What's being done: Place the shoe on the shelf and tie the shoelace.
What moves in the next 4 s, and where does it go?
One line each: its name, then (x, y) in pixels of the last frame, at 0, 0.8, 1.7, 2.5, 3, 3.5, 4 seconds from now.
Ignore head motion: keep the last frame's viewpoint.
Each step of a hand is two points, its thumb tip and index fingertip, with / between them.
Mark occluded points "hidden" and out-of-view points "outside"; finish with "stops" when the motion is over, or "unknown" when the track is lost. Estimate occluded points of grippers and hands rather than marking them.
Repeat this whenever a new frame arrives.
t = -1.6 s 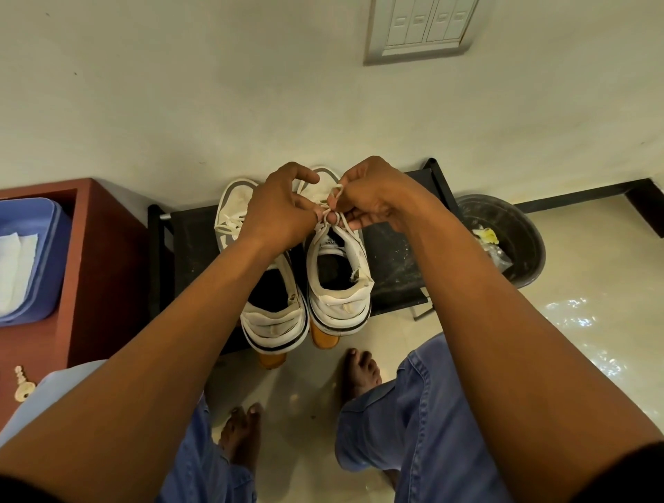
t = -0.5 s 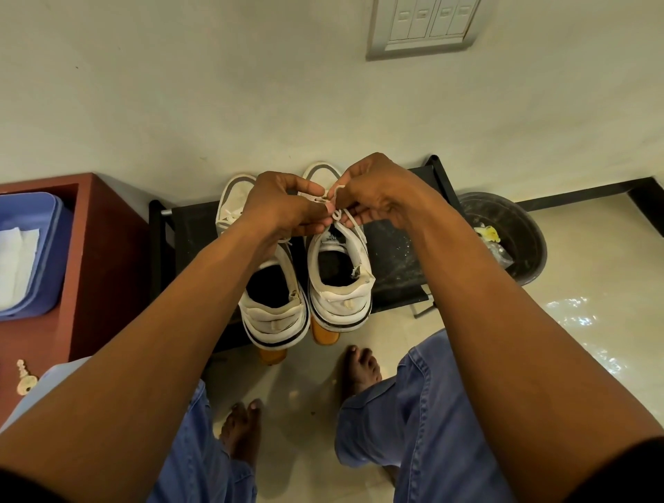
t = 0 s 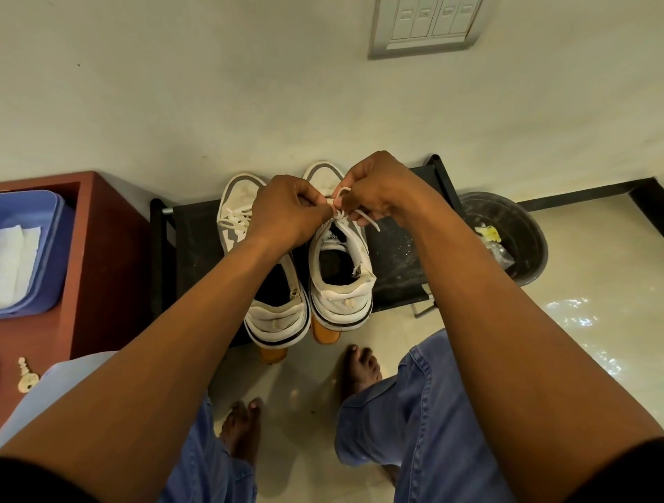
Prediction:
white shoelace: (340, 205) (341, 204) (334, 205) (331, 207) (331, 211) (333, 219) (332, 220)
left hand: (332, 206)/(328, 207) (331, 206)/(326, 224) (335, 190)/(325, 210) (330, 195)/(327, 207) (316, 200)/(305, 220) (308, 215)/(291, 216) (304, 211)/(286, 214)
right hand: (339, 207)/(337, 206) (340, 205)/(338, 201) (339, 209)/(337, 201) (340, 204)/(338, 201) (354, 208)/(351, 213) (365, 219)/(360, 224) (363, 218)/(359, 226)

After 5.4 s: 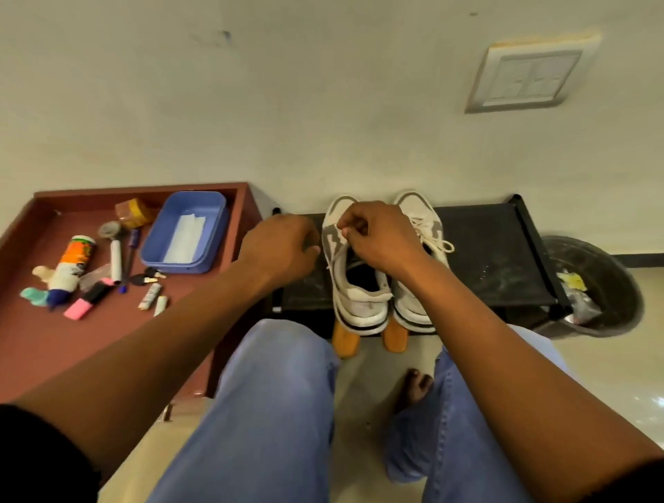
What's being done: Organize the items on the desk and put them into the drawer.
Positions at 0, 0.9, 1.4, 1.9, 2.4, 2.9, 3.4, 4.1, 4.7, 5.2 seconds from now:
red-brown drawer: hidden (89, 425) (89, 425) (93, 418) (90, 422) (69, 451) (78, 453) (70, 476) (50, 479) (50, 479)
left hand: (317, 247)/(316, 243) (61, 409)/(56, 400) (96, 443)/(109, 415) (112, 456)/(109, 414) (109, 446)/(110, 419) (68, 461)/(58, 448) (88, 457)/(97, 462) outside (57, 472)/(71, 473) (111, 327)/(114, 306)
right hand: (345, 231)/(339, 229) (78, 377)/(74, 355) (82, 416)/(62, 373) (84, 406)/(64, 370) (87, 406)/(66, 370) (85, 406)/(65, 371) (88, 405)/(67, 370) (88, 405)/(67, 370) (76, 399)/(75, 366) (142, 315)/(149, 295)

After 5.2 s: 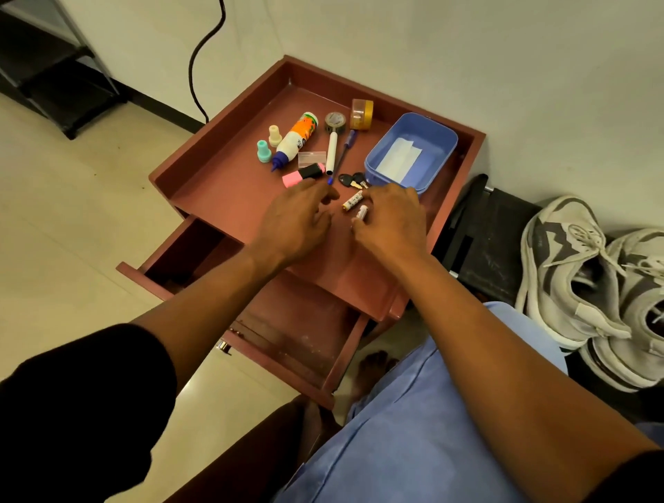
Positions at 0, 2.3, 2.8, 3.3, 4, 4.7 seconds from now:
white battery with orange end: (353, 200) hidden hidden (295, 353) stops
right hand: (356, 215)/(364, 200) (307, 349)/(306, 337) unknown

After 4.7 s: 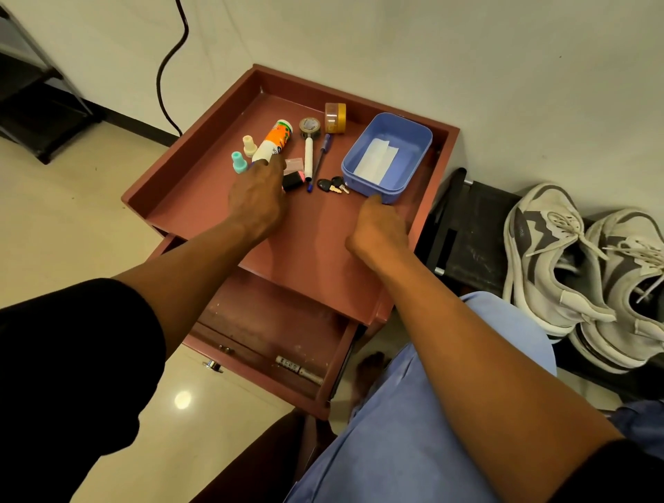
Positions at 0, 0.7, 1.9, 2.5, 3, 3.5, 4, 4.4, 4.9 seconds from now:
pink and black highlighter: (290, 181) (254, 268) (261, 343) stops
single silver key: hidden (301, 267) hidden hidden hidden (313, 366) stops
bunch of black-headed keys: (332, 186) (332, 186) (332, 186) (332, 186) (332, 186) (332, 186) (323, 200) (316, 211) (307, 226)
left hand: (276, 189)/(277, 167) (242, 280)/(258, 262) (255, 347)/(262, 337) unknown
right hand: (363, 238)/(374, 207) (306, 273)/(297, 270) (311, 351)/(310, 342) unknown

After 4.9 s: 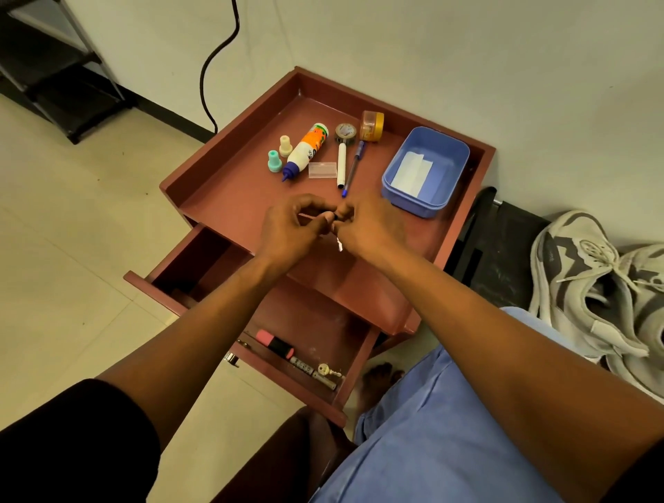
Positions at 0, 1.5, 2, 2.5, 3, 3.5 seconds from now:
bunch of black-headed keys: (336, 230) hidden hidden (328, 362) stops

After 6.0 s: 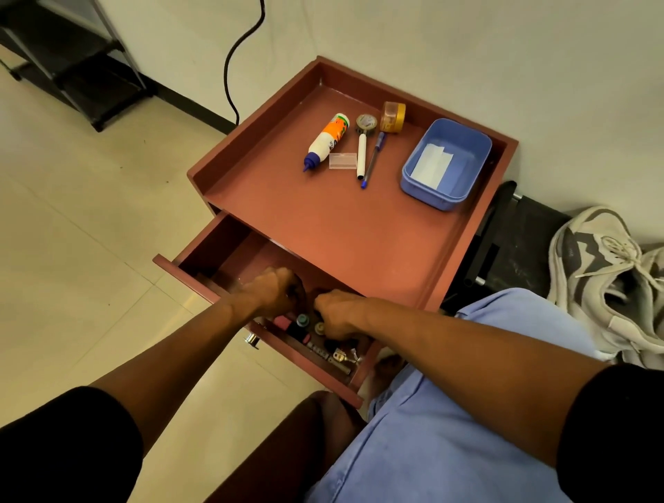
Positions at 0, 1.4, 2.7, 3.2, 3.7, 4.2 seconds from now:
white and orange glue bottle: hidden (333, 129) (240, 273) (253, 273) (250, 293) (250, 293)
white marker: hidden (360, 170) (282, 286) (272, 287) (282, 274) (268, 292)
left hand: (287, 304)/(303, 303) (333, 139)/(326, 128) (217, 282)/(243, 263) (252, 273)/(262, 260) (238, 285)/(253, 285) (229, 278)/(250, 275)
right hand: (326, 331)/(321, 319) (372, 132)/(364, 130) (274, 284)/(273, 271) (273, 294)/(272, 282) (285, 278)/(283, 272) (278, 287)/(269, 281)

